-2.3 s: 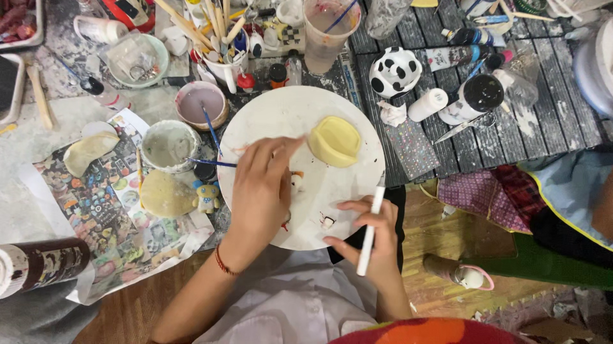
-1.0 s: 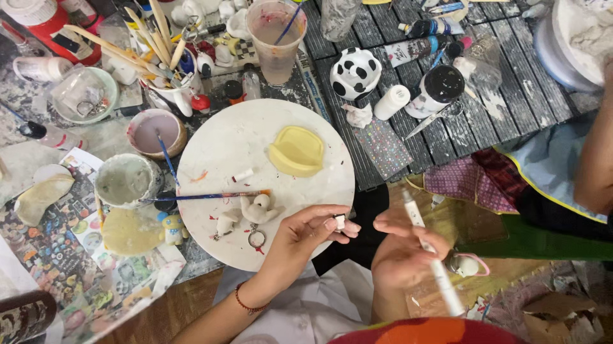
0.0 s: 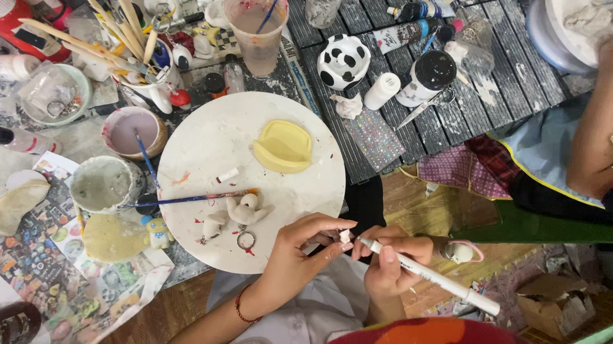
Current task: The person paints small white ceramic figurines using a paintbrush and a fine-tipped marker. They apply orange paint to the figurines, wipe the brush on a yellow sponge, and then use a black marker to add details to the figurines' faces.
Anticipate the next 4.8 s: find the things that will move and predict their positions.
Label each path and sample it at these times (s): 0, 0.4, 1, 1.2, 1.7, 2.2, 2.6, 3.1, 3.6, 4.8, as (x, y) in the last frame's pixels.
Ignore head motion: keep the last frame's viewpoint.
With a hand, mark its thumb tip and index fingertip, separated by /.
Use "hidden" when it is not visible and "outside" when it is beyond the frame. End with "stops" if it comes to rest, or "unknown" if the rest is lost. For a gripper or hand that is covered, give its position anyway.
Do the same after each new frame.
white fine-tipped marker: (428, 274) (427, 272) (425, 274) (424, 274) (422, 275) (426, 268) (437, 267) (428, 278) (419, 286) (417, 284)
right hand: (387, 247)/(393, 243) (385, 247)/(392, 243) (378, 247)/(389, 245) (378, 247)/(388, 245) (375, 248)/(387, 245) (386, 247)/(389, 236) (389, 247)/(391, 238) (378, 251)/(388, 243) (373, 256)/(383, 251) (372, 252)/(383, 248)

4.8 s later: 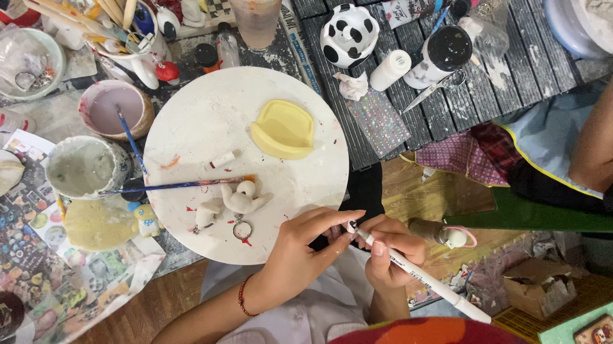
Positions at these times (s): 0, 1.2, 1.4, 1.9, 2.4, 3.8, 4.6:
white fine-tipped marker: (422, 275) (415, 276) (415, 277) (433, 266) (427, 283) (401, 277) (240, 263)
tiny white ceramic figurine: (351, 226) (354, 227) (351, 227) (348, 230) (350, 233) (348, 231) (129, 272)
left hand: (350, 240)/(360, 212) (351, 239)/(361, 212) (352, 239)/(361, 214) (349, 241)/(355, 219) (346, 243)/(357, 223) (343, 241)/(354, 219) (143, 281)/(114, 255)
right hand: (376, 242)/(387, 238) (384, 250)/(393, 240) (377, 247)/(386, 239) (399, 254)/(405, 238) (386, 255)/(401, 245) (375, 257)/(390, 249) (193, 256)/(206, 242)

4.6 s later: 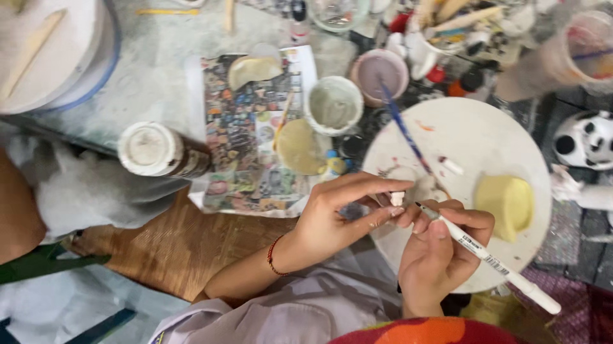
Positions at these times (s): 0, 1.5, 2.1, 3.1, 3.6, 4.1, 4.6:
white fine-tipped marker: (488, 257) (483, 326) (507, 338) (501, 322) (501, 319) (502, 324) (524, 332)
tiny white ceramic figurine: (397, 199) (462, 254) (484, 261) hidden hidden (484, 252) (480, 253)
left hand: (393, 211)/(406, 181) (452, 265)/(467, 242) (472, 270)/(490, 251) (469, 258)/(494, 239) (469, 258)/(495, 238) (469, 260)/(493, 240) (467, 263)/(487, 242)
right hand: (438, 222)/(447, 218) (476, 306)/(497, 312) (495, 309)/(512, 322) (480, 279)/(498, 289) (480, 278)/(498, 287) (484, 286)/(501, 297) (501, 288)/(513, 295)

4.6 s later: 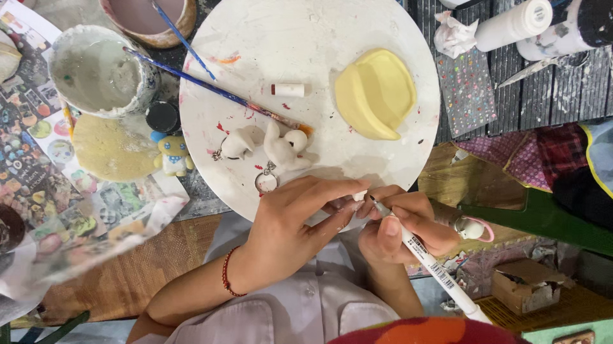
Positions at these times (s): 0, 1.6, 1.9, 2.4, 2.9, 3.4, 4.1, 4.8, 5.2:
white fine-tipped marker: (428, 261) (414, 260) (413, 260) (414, 259) (414, 259) (423, 262) (418, 263) (415, 260) (414, 259)
right hand: (395, 222)/(415, 217) (382, 226)/(406, 222) (380, 225)/(405, 220) (380, 226)/(405, 222) (383, 225)/(405, 222) (387, 224)/(411, 217) (382, 226)/(407, 220) (376, 221)/(397, 213) (376, 220)/(400, 214)

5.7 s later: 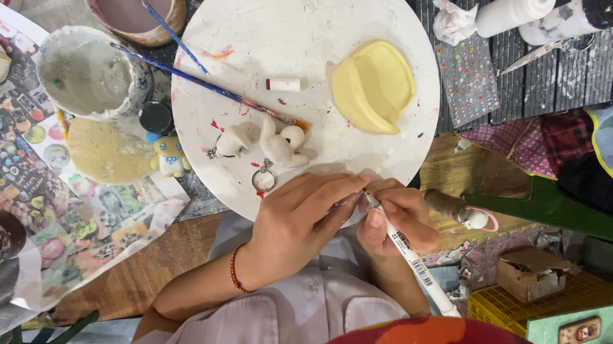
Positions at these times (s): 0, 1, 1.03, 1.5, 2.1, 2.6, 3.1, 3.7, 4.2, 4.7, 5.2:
white fine-tipped marker: (413, 256) (411, 256) (411, 256) (410, 255) (410, 254) (408, 254) (411, 254) (425, 253) (422, 252) stops
right hand: (374, 216)/(400, 213) (372, 216)/(397, 212) (373, 216)/(397, 212) (373, 215)/(398, 211) (371, 215)/(398, 211) (371, 214)/(394, 209) (375, 216)/(401, 212) (388, 210)/(408, 205) (382, 208)/(403, 201) stops

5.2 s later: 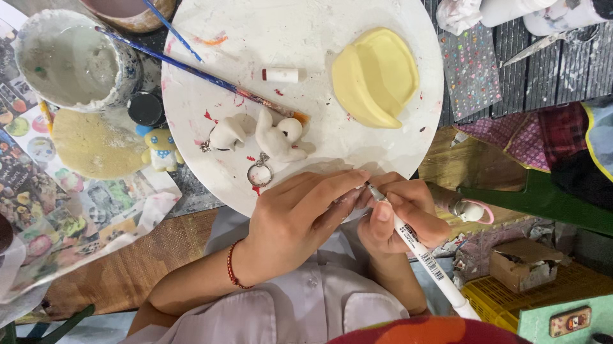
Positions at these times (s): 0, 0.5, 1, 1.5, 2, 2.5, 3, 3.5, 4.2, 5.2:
white fine-tipped marker: (422, 253) (422, 251) (421, 251) (420, 251) (423, 254) (456, 268) (381, 243) (307, 227) (338, 210) (372, 299)
tiny white ceramic figurine: (360, 186) (360, 186) (360, 185) (359, 185) (357, 186) (333, 194) (207, 219) (121, 218) (155, 224) (289, 236)
left hand: (355, 198)/(359, 171) (354, 197)/(359, 171) (354, 196)/(358, 170) (354, 196)/(358, 170) (352, 199)/(356, 171) (331, 211)/(333, 186) (211, 236)/(203, 208) (131, 238)/(115, 211) (171, 245)/(145, 219) (283, 249)/(289, 229)
right hand: (385, 208)/(408, 203) (385, 208)/(407, 202) (383, 207)/(406, 202) (382, 208)/(404, 201) (388, 215)/(413, 211) (394, 229)/(421, 212) (333, 215)/(360, 209) (267, 207)/(298, 203) (314, 207)/(326, 196) (338, 266)/(368, 252)

